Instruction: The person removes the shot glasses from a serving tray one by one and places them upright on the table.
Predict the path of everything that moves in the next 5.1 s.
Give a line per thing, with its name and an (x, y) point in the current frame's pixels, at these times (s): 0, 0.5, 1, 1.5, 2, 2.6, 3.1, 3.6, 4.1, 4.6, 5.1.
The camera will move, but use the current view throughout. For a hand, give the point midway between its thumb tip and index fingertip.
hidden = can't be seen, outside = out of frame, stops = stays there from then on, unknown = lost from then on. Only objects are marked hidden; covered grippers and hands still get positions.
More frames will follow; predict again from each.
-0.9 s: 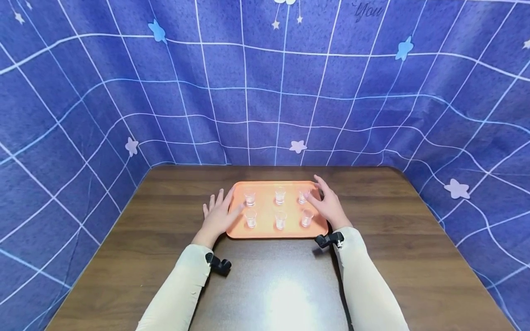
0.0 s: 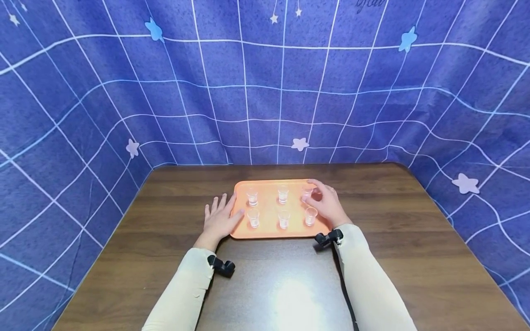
clear shot glass: (306, 196) (308, 194) (311, 192) (320, 190) (331, 189) (344, 189) (358, 190) (370, 190) stops
right hand: (300, 190) (299, 192) (302, 191) (312, 189) (323, 188) (336, 188) (351, 189) (363, 190) (366, 191) (366, 190) (367, 185)

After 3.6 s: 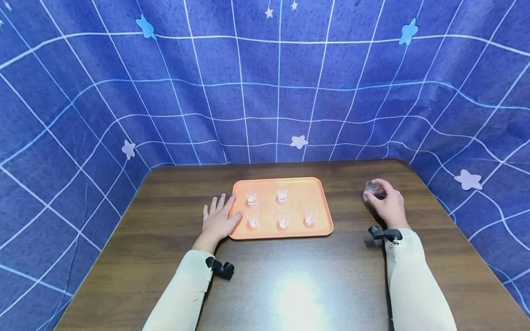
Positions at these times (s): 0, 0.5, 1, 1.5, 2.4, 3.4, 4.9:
right hand: (363, 187) (366, 189) (367, 188) (368, 183) (357, 183) (329, 196) (306, 211)

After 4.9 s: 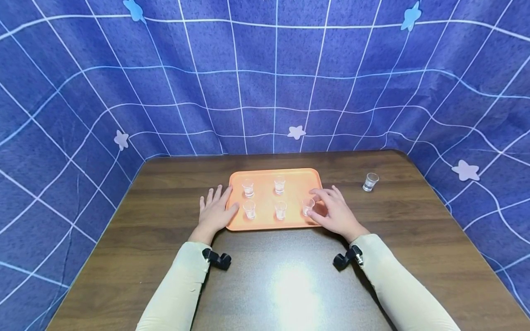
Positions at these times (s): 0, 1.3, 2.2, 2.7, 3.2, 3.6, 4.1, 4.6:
clear shot glass: (308, 208) (309, 207) (326, 194) (333, 188) (336, 188) (337, 185) stops
right hand: (303, 203) (304, 204) (319, 193) (328, 189) (332, 187) (333, 183) (332, 181) (327, 177)

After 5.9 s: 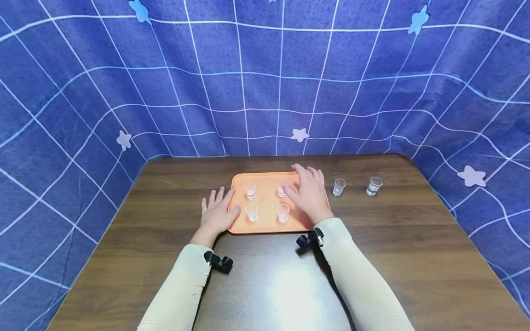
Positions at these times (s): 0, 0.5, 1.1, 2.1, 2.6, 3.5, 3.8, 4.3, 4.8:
clear shot glass: (282, 189) (282, 189) (282, 189) (296, 188) (312, 191) (344, 201) (354, 201) (369, 203) (377, 204)
right hand: (283, 175) (277, 180) (275, 185) (289, 186) (305, 189) (338, 200) (349, 200) (364, 202) (372, 203)

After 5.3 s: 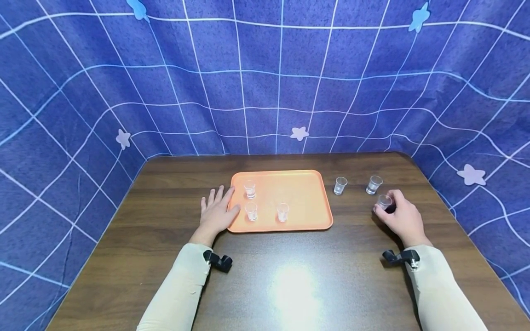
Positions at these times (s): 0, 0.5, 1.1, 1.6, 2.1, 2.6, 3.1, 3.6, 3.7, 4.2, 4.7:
clear shot glass: (282, 212) (282, 212) (282, 212) (282, 212) (282, 212) (282, 212) (283, 211) (291, 207) (294, 206) (312, 201) (322, 199)
right hand: (377, 202) (374, 200) (353, 191) (323, 194) (293, 201) (277, 206) (276, 211) (283, 204) (287, 203) (304, 198) (315, 196)

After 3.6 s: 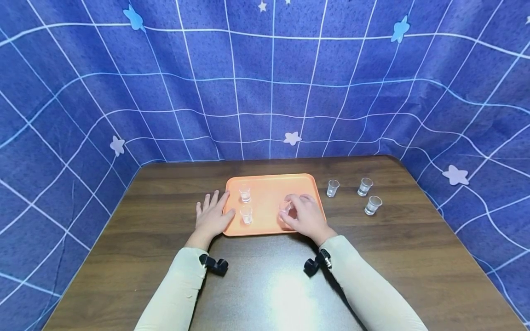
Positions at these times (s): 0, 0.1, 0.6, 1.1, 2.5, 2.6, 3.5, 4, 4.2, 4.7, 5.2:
clear shot glass: (285, 210) (288, 209) (305, 203) (315, 201) (334, 203) stops
right hand: (278, 207) (281, 205) (297, 200) (308, 198) (327, 200) (328, 200) (330, 200) (327, 195) (323, 194) (302, 192) (285, 192)

